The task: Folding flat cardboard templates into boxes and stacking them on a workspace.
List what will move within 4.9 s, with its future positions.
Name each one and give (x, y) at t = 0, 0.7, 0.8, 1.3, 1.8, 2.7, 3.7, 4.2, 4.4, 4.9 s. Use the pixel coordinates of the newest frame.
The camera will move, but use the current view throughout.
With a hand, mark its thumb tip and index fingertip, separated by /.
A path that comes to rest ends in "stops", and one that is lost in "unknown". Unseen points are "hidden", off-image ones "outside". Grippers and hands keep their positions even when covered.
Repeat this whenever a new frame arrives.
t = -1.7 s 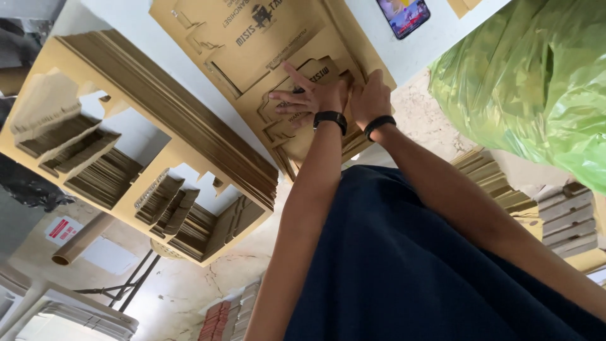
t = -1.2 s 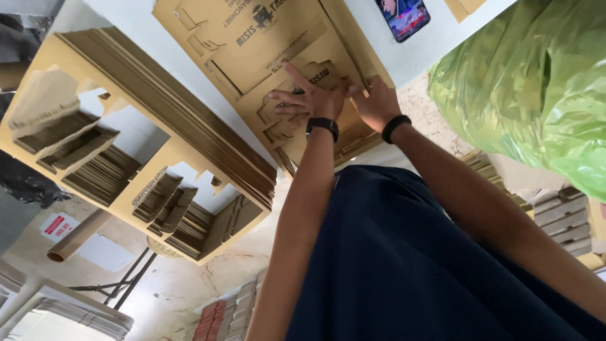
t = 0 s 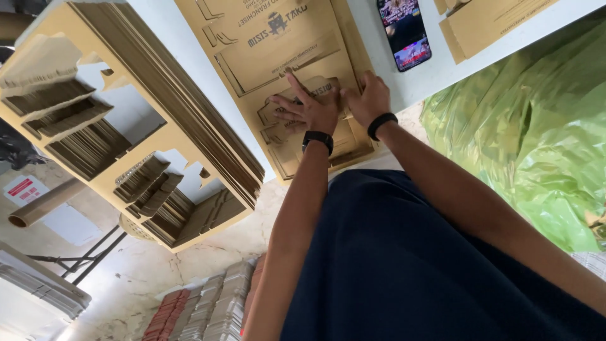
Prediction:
bunch of cardboard offcut frames: (286, 76) (288, 73) (289, 74) (291, 75) (290, 67) (287, 78) (337, 166) (300, 164) (244, 158) outside
left hand: (333, 87)/(287, 76) (335, 85)/(285, 75) (337, 84)/(283, 75) (334, 90)/(281, 80) (335, 98)/(278, 83) (256, 113)/(242, 90) (263, 200)/(266, 192) (229, 227)/(179, 215) (170, 234)/(97, 227) outside
right hand: (349, 91)/(360, 90) (341, 83)/(353, 93) (347, 75)/(352, 89) (350, 72)/(346, 85) (351, 71)/(349, 86) (356, 69)/(347, 75) (392, 104)/(424, 19) (365, 118)/(374, 78) (334, 96)/(342, 46) (191, 249)/(150, 227)

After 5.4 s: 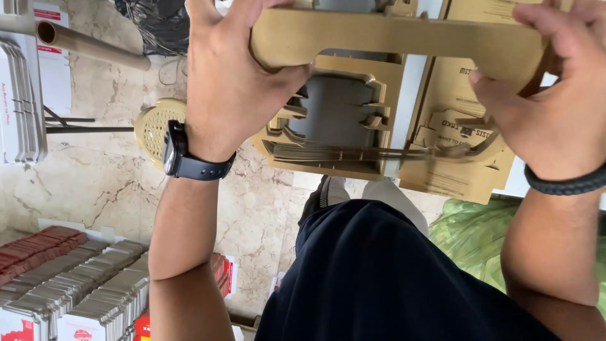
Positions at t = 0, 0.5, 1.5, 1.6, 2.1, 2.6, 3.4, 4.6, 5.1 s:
bunch of cardboard offcut frames: (393, 36) (341, 67) stops
bunch of die-cut box blanks: (456, 153) (456, 153) (456, 153) (456, 153) (456, 153) (438, 156) (544, 160) outside outside
left hand: (302, 63)/(285, 2) (292, 79)/(293, 51) (321, 73)/(285, 4) (319, 67)/outside (435, 194)/(432, 168) (409, 175)/(387, 164) (541, 169)/(529, 174) outside/(598, 199) outside
right hand: (475, 75)/(515, 17) (373, 88)/(389, 59) (437, 172)/(441, 163) (444, 196)/(447, 190) (498, 206)/(501, 206) (553, 205)/(560, 205) (563, 198)/(572, 196) outside outside

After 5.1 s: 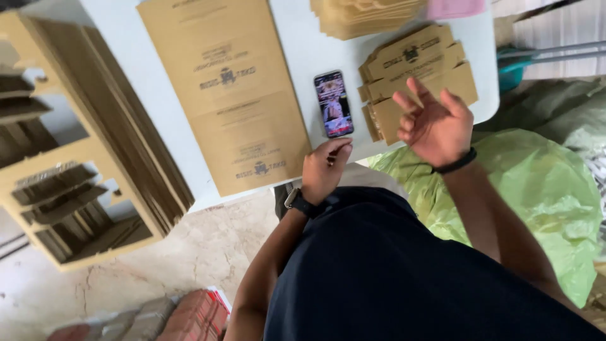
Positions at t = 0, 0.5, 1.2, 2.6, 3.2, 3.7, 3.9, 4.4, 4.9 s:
left hand: (349, 147)/(352, 140) (337, 189)/(340, 173) (274, 254)/(276, 247) (226, 207)/(206, 192) (234, 189)/(224, 181) (242, 194)/(236, 187) (239, 198)/(229, 191) (238, 197)/(229, 193) (233, 201)/(226, 199)
right hand: (443, 90)/(413, 80) (395, 156)/(341, 141) (326, 210)/(275, 197) (304, 185)/(311, 172) (298, 169)/(316, 151) (308, 178)/(324, 157) (304, 181)/(320, 161) (308, 180)/(320, 162) (312, 178)/(323, 163)

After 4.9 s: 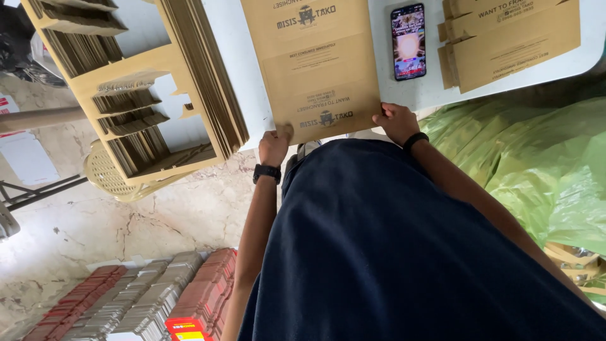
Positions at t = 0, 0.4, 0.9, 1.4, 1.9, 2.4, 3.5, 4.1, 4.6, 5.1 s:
left hand: (290, 133)/(280, 134) (288, 132)/(278, 135) (284, 133)/(277, 137) (288, 135)/(276, 136) (294, 135)/(274, 136) (288, 124)/(271, 135) (287, 132)/(273, 136) (290, 111)/(276, 116) (292, 115)/(277, 118) (289, 119)/(277, 124)
right hand: (372, 119)/(383, 107) (369, 116)/(380, 106) (368, 115)/(380, 106) (350, 116)/(377, 105) (346, 116)/(374, 105) (353, 119)/(376, 115) (347, 119)/(378, 108) (349, 117)/(377, 107) (369, 103)/(385, 98) (371, 105)/(385, 100)

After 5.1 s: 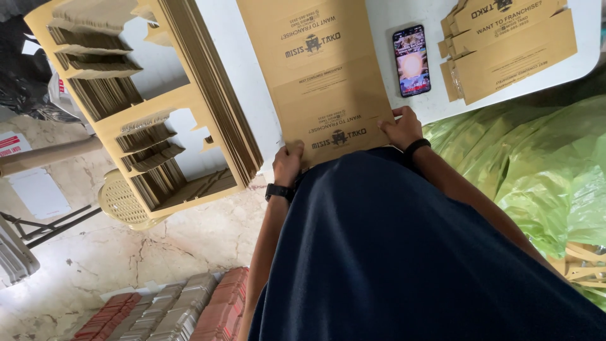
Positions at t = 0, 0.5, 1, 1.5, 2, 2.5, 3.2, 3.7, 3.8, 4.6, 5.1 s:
bunch of printed foil-backed cardboard sheets: (320, 68) (319, 68) (319, 67) (318, 68) (322, 78) (325, 74) (324, 69) (305, 39) (304, 35) (309, 52) (311, 50)
left hand: (305, 142)/(292, 145) (306, 143)/(294, 147) (306, 142)/(294, 146) (296, 145)/(288, 147) (300, 133)/(297, 128) (298, 128)/(295, 126) (274, 91)/(259, 79) (270, 40)/(268, 43) (269, 38)/(268, 39) (262, 42)/(259, 59) (268, 56)/(269, 58)
right hand: (382, 121)/(394, 114) (380, 121)/(393, 114) (378, 121)/(392, 114) (378, 120)/(392, 113) (383, 115)/(397, 109) (394, 101)/(395, 103) (383, 40)/(383, 43) (353, 6)/(368, 10) (354, 8)/(366, 6) (358, 17)/(366, 22) (359, 17)/(377, 30)

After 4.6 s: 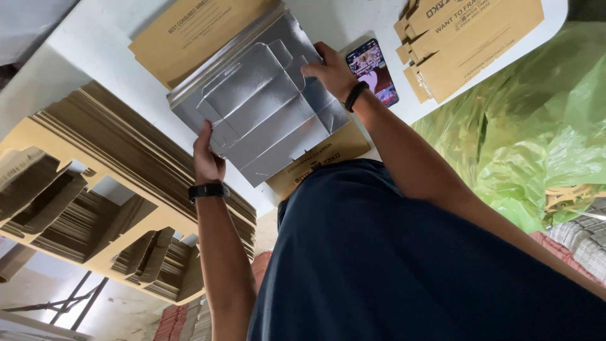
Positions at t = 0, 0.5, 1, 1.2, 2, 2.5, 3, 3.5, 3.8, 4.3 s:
bunch of printed foil-backed cardboard sheets: (260, 102) (262, 104) (278, 126) (280, 132) (283, 130) (283, 126) (286, 132) (282, 131) (279, 127) (280, 124)
left hand: (210, 125)/(209, 123) (221, 133)/(222, 130) (258, 195)/(228, 182) (236, 201)/(259, 185) (310, 221)/(266, 193) (290, 206)/(269, 191) (289, 193)/(282, 187) (284, 194)/(281, 194) (287, 195)/(281, 195) (289, 190)/(284, 184)
right hand: (303, 66)/(313, 64) (305, 68)/(329, 77) (357, 128)/(340, 117) (350, 137)/(340, 115) (360, 181)/(348, 144) (363, 171)/(350, 146) (299, 200)/(308, 204) (286, 201)/(300, 205) (293, 195)/(301, 200) (291, 192)/(304, 194)

